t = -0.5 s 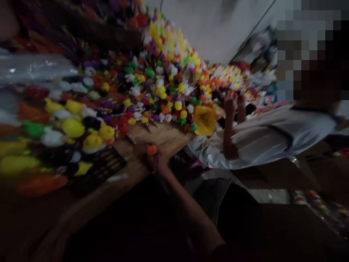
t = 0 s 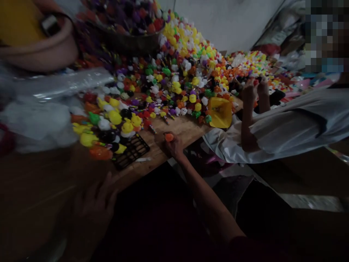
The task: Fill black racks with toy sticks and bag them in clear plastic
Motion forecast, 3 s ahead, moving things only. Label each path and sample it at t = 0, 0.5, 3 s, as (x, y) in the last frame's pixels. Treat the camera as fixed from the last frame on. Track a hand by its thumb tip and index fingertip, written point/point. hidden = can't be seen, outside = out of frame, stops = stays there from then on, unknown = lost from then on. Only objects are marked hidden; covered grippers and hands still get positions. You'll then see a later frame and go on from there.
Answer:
orange ribbed-top toy stick: (169, 137) (168, 140) (186, 123)
right hand: (165, 140)/(161, 138) (166, 142)/(161, 137) (172, 126)/(172, 130)

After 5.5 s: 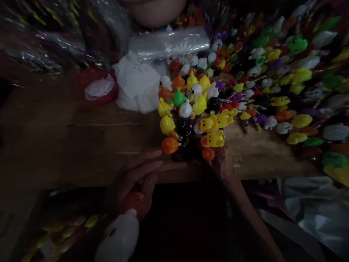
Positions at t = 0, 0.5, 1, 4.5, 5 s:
orange ribbed-top toy stick: (208, 154) (201, 155) (199, 154) (194, 152) (185, 152)
white ghost toy stick: (118, 237) (164, 175) (163, 168) hidden (187, 137)
orange ribbed-top toy stick: (135, 205) (159, 162) (157, 159) hidden (166, 139)
yellow figure toy stick: (214, 139) (202, 140) (204, 136) (213, 136) (195, 140)
left hand: (156, 171)/(163, 162) (177, 142)/(181, 131) (179, 147)/(183, 136) unknown
right hand: (199, 151)/(201, 157) (195, 150)/(197, 152) (196, 152)/(196, 148) (185, 145)/(189, 150) (178, 147)/(180, 147)

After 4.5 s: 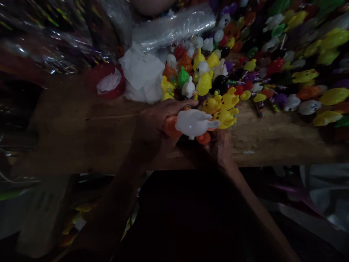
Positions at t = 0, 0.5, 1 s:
orange ribbed-top toy stick: (203, 138) (193, 139) (193, 138)
white ghost toy stick: hidden (195, 118) (201, 114)
yellow figure toy stick: (224, 119) (204, 126) (202, 127)
right hand: (193, 131)/(198, 137) (186, 134)/(189, 134) (185, 135)/(189, 134)

